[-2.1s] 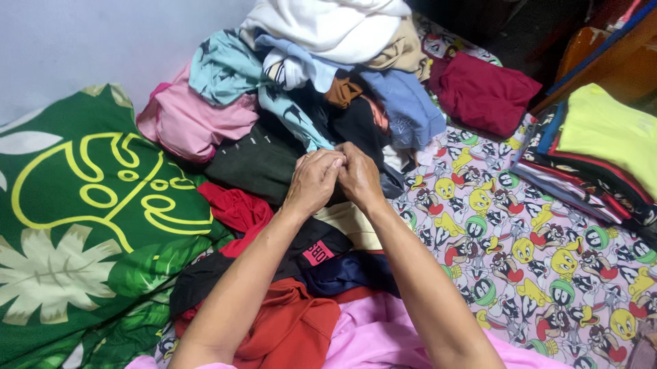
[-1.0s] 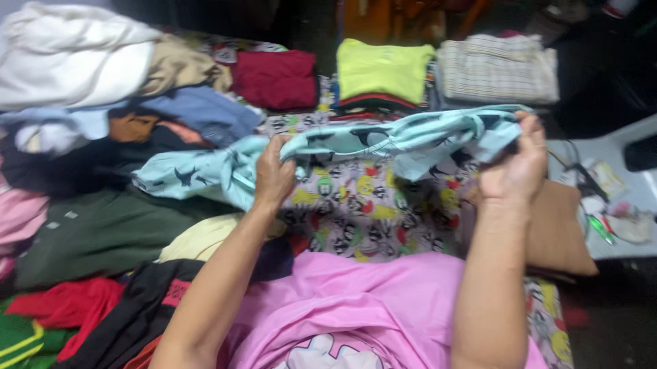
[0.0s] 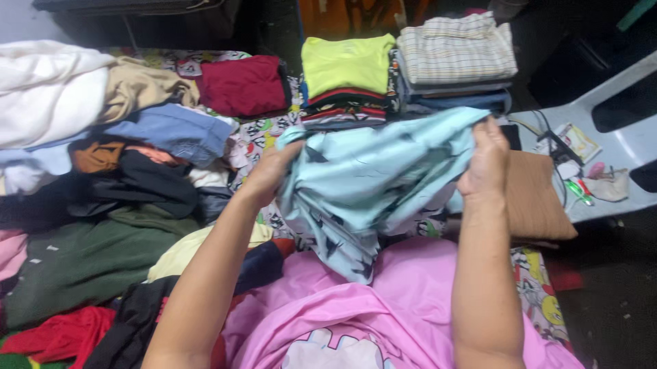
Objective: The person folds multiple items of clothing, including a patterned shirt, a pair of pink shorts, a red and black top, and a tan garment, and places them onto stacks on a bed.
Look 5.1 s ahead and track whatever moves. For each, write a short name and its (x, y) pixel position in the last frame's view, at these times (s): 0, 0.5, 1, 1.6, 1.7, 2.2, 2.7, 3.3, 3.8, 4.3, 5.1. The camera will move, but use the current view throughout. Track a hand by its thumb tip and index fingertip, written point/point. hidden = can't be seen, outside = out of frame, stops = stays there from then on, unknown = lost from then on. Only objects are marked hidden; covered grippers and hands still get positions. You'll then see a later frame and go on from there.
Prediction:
light blue bird-print garment: (364, 179) (306, 202) (312, 197) (313, 194) (312, 201) (320, 195) (336, 187) (308, 190) (328, 168) (328, 185) (300, 159)
left hand: (302, 142)/(313, 145) (283, 134)/(301, 142) (289, 135)/(297, 138) (322, 195)/(303, 161) (314, 176)/(321, 169) (293, 189)/(293, 167) (310, 200)/(310, 192) (297, 159)/(301, 138) (256, 152)/(231, 133) (289, 131)/(291, 118) (224, 100)/(245, 98)
right hand: (474, 121)/(467, 107) (332, 204)/(338, 157) (323, 206)/(335, 225) (322, 155)/(309, 126) (309, 172)/(304, 133) (341, 157)/(334, 148) (384, 119)/(382, 128) (334, 173)/(330, 173) (406, 108)/(398, 112) (361, 143)/(352, 143) (383, 125)/(387, 108)

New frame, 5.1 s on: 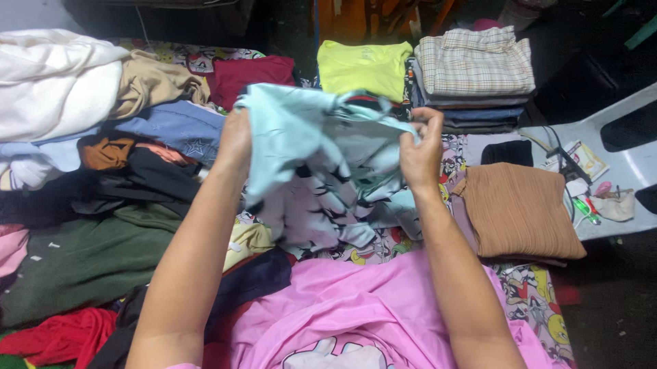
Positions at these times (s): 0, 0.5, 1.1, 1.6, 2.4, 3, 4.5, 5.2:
light blue bird-print garment: (323, 164) (302, 175) (285, 187) (329, 183) (340, 176) (359, 190) (340, 196) (358, 192)
left hand: (250, 99)/(271, 99) (226, 103)/(246, 102) (222, 120)/(235, 119) (308, 175)/(307, 162) (300, 97)/(316, 68) (333, 160)/(343, 165) (339, 113)/(345, 115) (365, 195)/(366, 170)
right hand: (410, 133)/(416, 116) (372, 159)/(369, 150) (334, 196)/(335, 163) (360, 130)/(351, 123) (396, 159)/(384, 143) (428, 119)/(421, 118) (374, 147)/(381, 133) (424, 119)/(405, 115)

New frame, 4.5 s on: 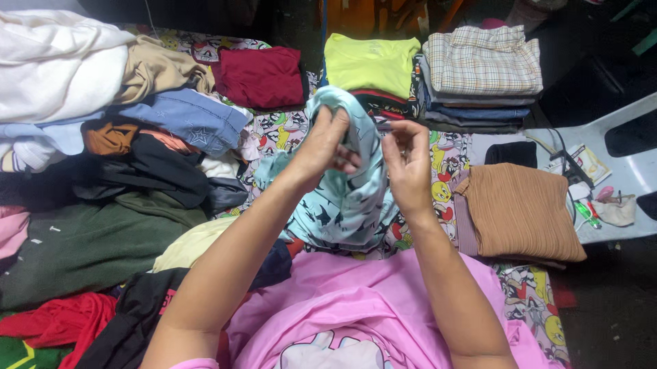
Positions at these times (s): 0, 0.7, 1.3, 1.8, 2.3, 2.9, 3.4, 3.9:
light blue bird-print garment: (344, 190) (362, 187) (351, 185) (335, 180) (356, 177) (371, 176) (347, 197) (346, 199)
left hand: (346, 108)/(352, 110) (368, 190)/(370, 166) (323, 167)/(320, 158) (306, 108)/(313, 114) (318, 152)/(329, 157) (353, 129)/(357, 137) (357, 154)/(363, 144) (357, 154)/(360, 149)
right hand: (379, 142)/(387, 129) (430, 116)/(412, 111) (442, 121)/(429, 114) (407, 126)/(421, 126) (439, 97)/(408, 89) (490, 129)/(468, 121) (373, 162)/(385, 134) (387, 142)/(385, 141)

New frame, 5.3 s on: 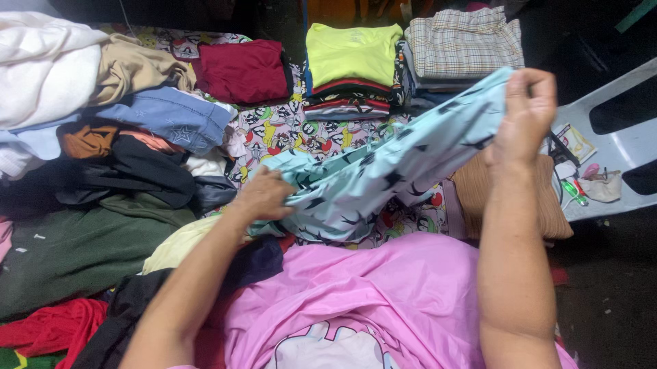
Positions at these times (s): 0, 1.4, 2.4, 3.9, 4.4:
light blue bird-print garment: (370, 179) (318, 187) (331, 199) (334, 167) (326, 196)
left hand: (291, 213)/(291, 200) (265, 141)/(268, 115) (290, 162)/(282, 153) (276, 95)/(265, 102) (315, 125)/(327, 140)
right hand: (516, 72)/(517, 77) (354, 147)/(340, 151) (383, 177)/(391, 173) (407, 105)/(414, 100) (351, 140)/(333, 156)

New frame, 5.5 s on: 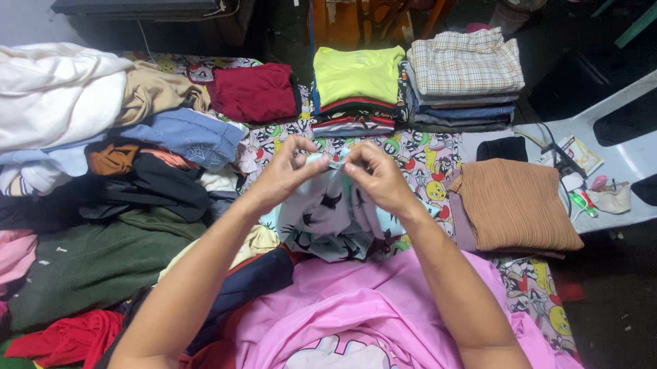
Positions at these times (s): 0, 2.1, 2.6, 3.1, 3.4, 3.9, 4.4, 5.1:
light blue bird-print garment: (328, 210) (343, 140) (315, 125) (292, 109) (297, 124) (330, 174) (308, 15) (325, 149)
right hand: (345, 167)/(346, 166) (404, 147)/(414, 142) (336, 183)/(337, 169) (455, 169)/(451, 162) (479, 147)/(481, 140) (483, 150)/(482, 127) (615, 21)/(620, 6) (445, 56)/(413, 49)

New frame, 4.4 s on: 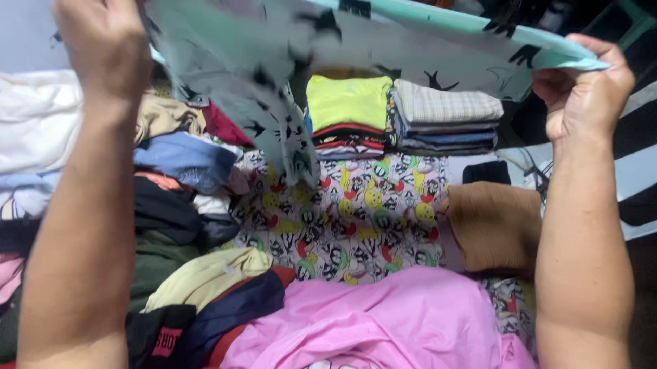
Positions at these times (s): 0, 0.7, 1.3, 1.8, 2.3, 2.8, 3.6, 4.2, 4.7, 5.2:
light blue bird-print garment: (293, 51) (311, 170) (307, 201) (323, 193) (310, 67) (327, 174) (323, 159) (322, 244) (324, 240) (315, 236)
left hand: outside (287, 84)/(289, 89) (322, 179)/(304, 146) (256, 200)/(262, 190) (219, 58)/(234, 32) (246, 154)/(252, 142) (249, 207)/(262, 189) (307, 231)/(303, 227) (321, 201)/(308, 178) (294, 223)/(298, 212)
right hand: (571, 52)/(574, 40) (421, 84)/(394, 77) (340, 157)/(327, 160) (388, 127)/(372, 132) (406, 15)/(385, 17) (409, 135)/(394, 126) (391, 161)/(375, 159) (353, 225)/(350, 220) (334, 194)/(342, 190) (319, 177)/(332, 173)

